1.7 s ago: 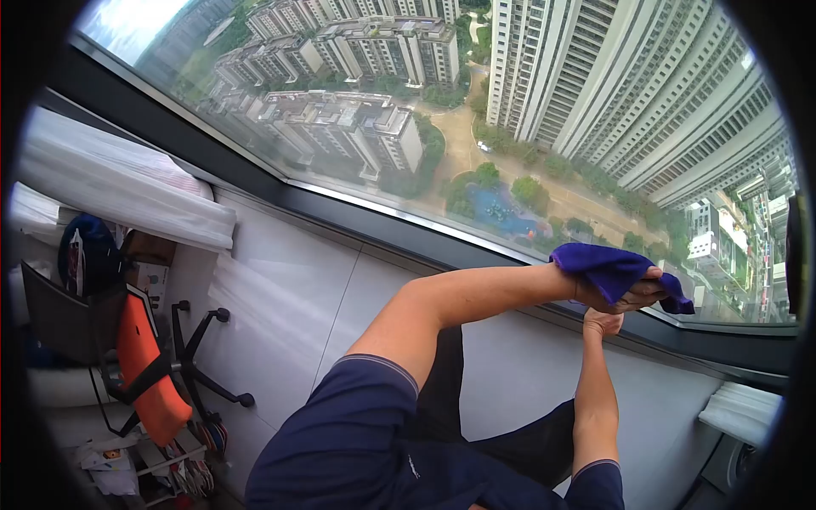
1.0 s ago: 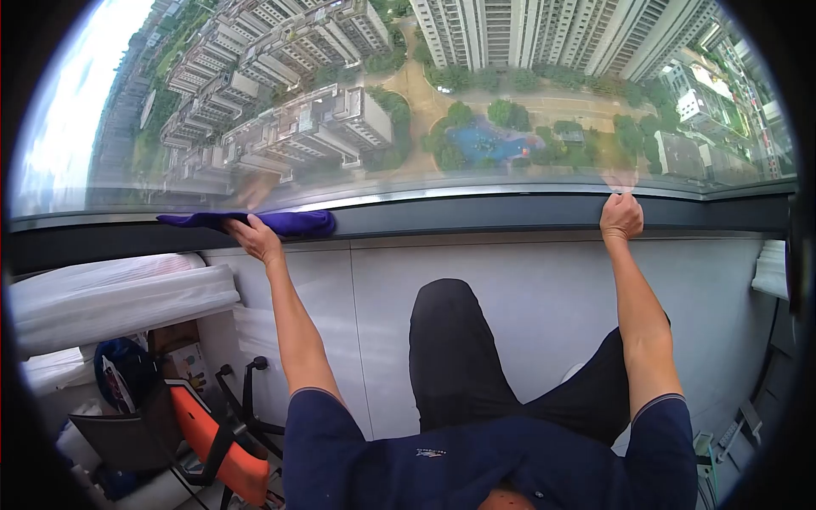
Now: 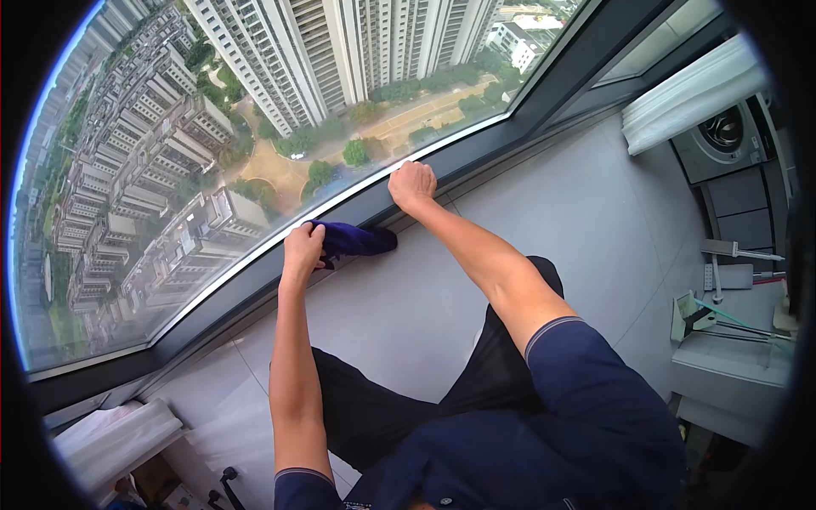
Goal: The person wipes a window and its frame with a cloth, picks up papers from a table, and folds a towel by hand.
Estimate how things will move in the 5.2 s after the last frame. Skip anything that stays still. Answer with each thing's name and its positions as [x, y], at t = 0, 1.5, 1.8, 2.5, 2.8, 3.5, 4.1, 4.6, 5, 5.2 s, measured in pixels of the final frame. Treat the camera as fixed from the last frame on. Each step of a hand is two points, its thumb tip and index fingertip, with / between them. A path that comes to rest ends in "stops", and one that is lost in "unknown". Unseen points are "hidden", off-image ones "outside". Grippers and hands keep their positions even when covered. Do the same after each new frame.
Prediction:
purple cleaning cloth: [351, 241] [518, 193] [602, 344] outside outside outside outside outside outside outside
left hand: [320, 226]/[317, 234] [310, 276]/[300, 276] [415, 379]/[409, 379] [695, 281]/[681, 283] [752, 308]/[745, 308] [730, 376]/[726, 376] [701, 457]/[699, 456] [676, 488]/[675, 487] outside outside
right hand: [396, 173]/[401, 179] [555, 210]/[549, 205] [610, 390]/[605, 380] outside outside outside outside outside outside outside

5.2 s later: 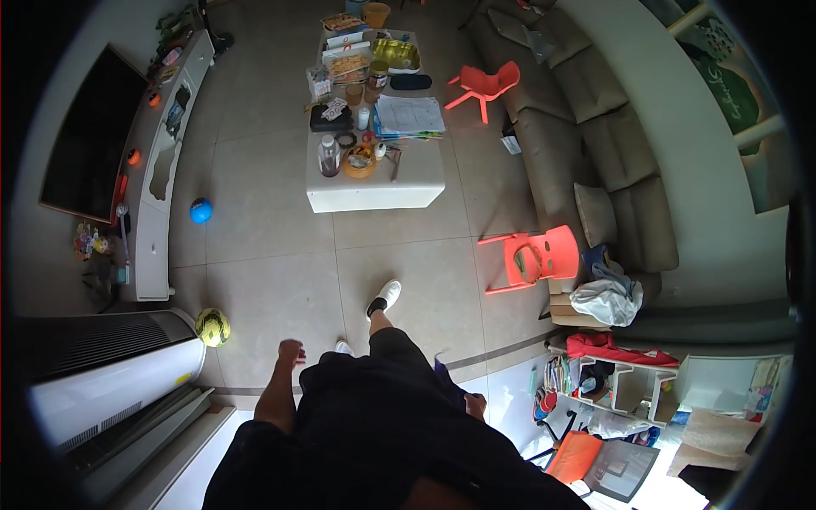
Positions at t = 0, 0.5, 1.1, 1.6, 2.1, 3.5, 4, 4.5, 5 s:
purple cleaning cloth: [447, 382] [472, 284] [443, 191] [422, 172] [420, 180] [418, 168] [403, 169] [420, 199] [427, 178]
curved metal hand tool: [394, 163] [394, 163] [394, 163] [394, 163] [403, 170] [393, 143] [416, 202] [402, 197] [400, 148]
thin pink pen: hidden hidden hidden [395, 134] [395, 134] [395, 134] [395, 134] [395, 134] [387, 150]
left hand: [300, 342]/[302, 344] [323, 290]/[324, 291] [394, 199]/[396, 204] [401, 171]/[395, 168] [403, 179]/[400, 175] [399, 146]/[396, 144] [416, 202]/[416, 203] [407, 195]/[405, 196] [400, 157]/[392, 153]
right hand: [464, 396]/[469, 393] [485, 270]/[487, 270] [449, 157]/[451, 157] [431, 160]/[430, 144] [429, 172]/[422, 157] [425, 161]/[417, 144] [414, 159]/[401, 149] [428, 181]/[415, 174] [432, 170]/[420, 156]

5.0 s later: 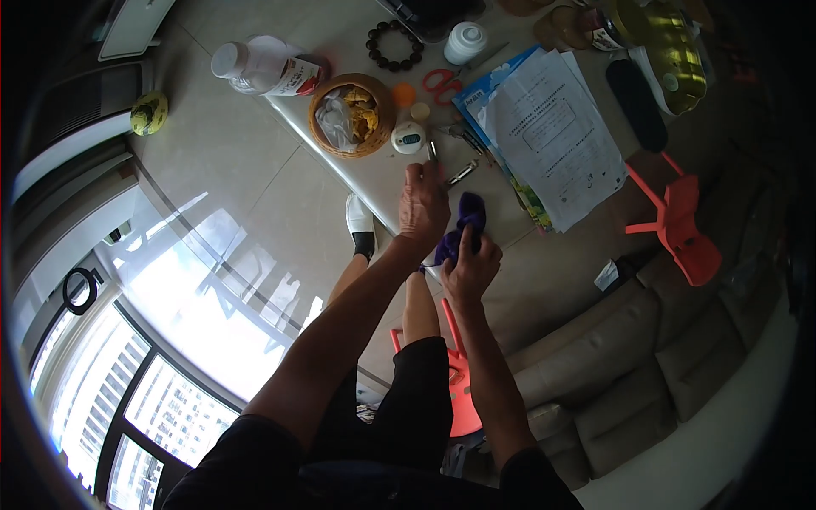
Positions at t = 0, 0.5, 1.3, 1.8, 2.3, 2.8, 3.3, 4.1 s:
purple cleaning cloth: [464, 227] [407, 186] [423, 213] [511, 289] [454, 240] stops
curved metal hand tool: [460, 175] [466, 235] [352, 315] [351, 301] [349, 300] [354, 294] [356, 295] hidden
thin pink pen: [433, 153] [476, 152] stops
left hand: [437, 187]/[435, 167] [430, 225]/[433, 201] [344, 318]/[343, 317] [341, 307]/[339, 308] [338, 306]/[338, 307] [342, 302]/[342, 303] [346, 301]/[346, 302] unknown
right hand: [456, 258]/[470, 224] [397, 225]/[409, 193] [422, 248]/[428, 218] [504, 304]/[522, 281] [506, 245]/[527, 234] [567, 218]/[566, 225] [569, 218]/[566, 221] [572, 201]/[565, 194]

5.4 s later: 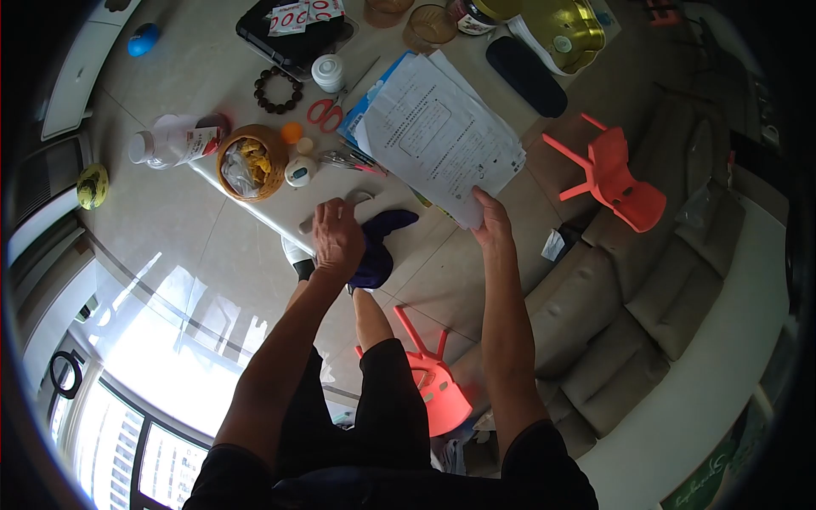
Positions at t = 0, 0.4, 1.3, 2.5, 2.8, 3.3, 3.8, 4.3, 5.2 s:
stack of papers and booklets: [436, 135] [439, 136] [462, 177] [469, 460] [455, 502] outside outside [460, 508] outside
light blue and white towel: [440, 459] [440, 459] [440, 459] [440, 459] [440, 459] [440, 459] [440, 459] [440, 459] [408, 475]
left hand: [353, 221]/[355, 204] [421, 179]/[420, 179] [443, 212]/[440, 186] [455, 451]/[461, 410] [457, 485]/[460, 455] outside/[429, 486] outside [456, 509]/[463, 486] outside/[479, 504]
right hand: [475, 185]/[468, 182] [477, 186]/[470, 182] [501, 259]/[475, 242] [489, 460]/[494, 433] [457, 506]/[464, 480] outside outside/[424, 499] [421, 492]/[430, 496] outside/[403, 505]

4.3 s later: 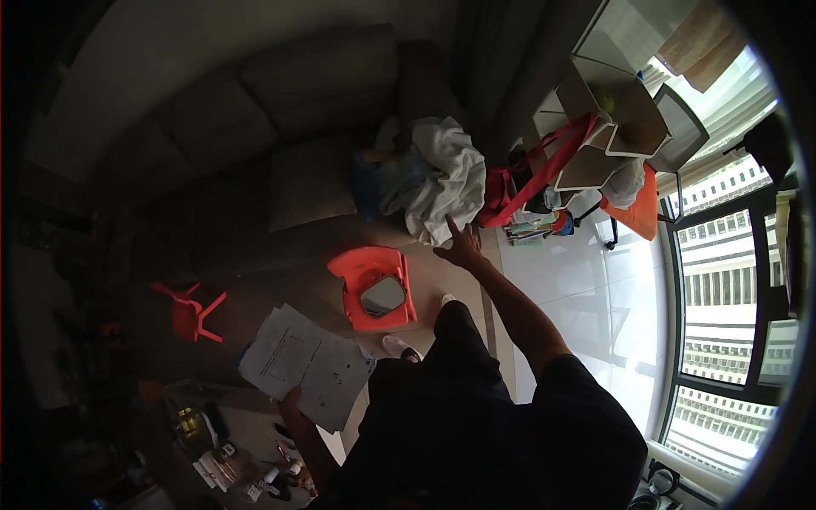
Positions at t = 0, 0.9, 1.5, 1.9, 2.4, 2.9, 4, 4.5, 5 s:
stack of papers and booklets: [306, 366] [345, 244] [440, 142] [440, 168] [460, 165] stops
light blue and white towel: [441, 178] [467, 224] [574, 322] [577, 324] [625, 314] [704, 354] [747, 351] [717, 359] [748, 390]
left hand: [296, 394]/[294, 377] [330, 278]/[322, 270] [416, 146]/[418, 146] [422, 172]/[416, 168] [487, 240]/[484, 231] [669, 353]/[682, 319] unknown
right hand: [435, 254]/[449, 213] [518, 227]/[509, 214] [605, 320]/[597, 309] [615, 329]/[612, 319] [667, 336]/[667, 321] [738, 367]/[754, 366] [675, 400]/[679, 387] [721, 408]/[716, 411] unknown

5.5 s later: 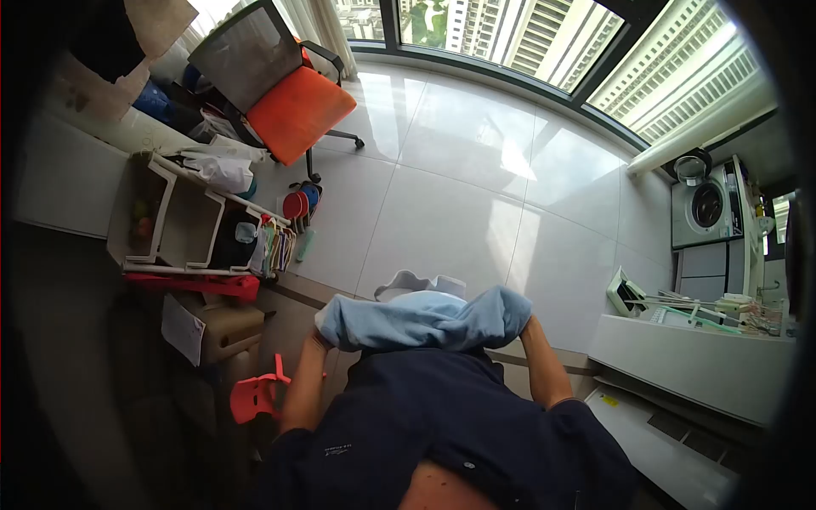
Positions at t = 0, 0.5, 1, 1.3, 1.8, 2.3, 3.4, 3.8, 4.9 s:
light blue and white towel: [421, 319] [420, 197] [430, 215] [410, 232] [416, 194] [422, 252] [433, 283] [444, 281] [403, 153]
left hand: [357, 330]/[362, 313] [302, 242]/[320, 232] [215, 178]/[229, 163] [238, 185]/[251, 183] [173, 169]/[182, 160] [256, 276]/[259, 278] [256, 295]/[263, 278] [212, 300]/[211, 289] [381, 115]/[378, 101]
right hand: [488, 323]/[478, 305] [535, 237]/[506, 242] [637, 168]/[607, 148] [551, 190]/[536, 191] [628, 153]/[615, 151] [564, 264]/[565, 255] [613, 265]/[608, 260] [678, 253]/[679, 249] [457, 167]/[438, 151]

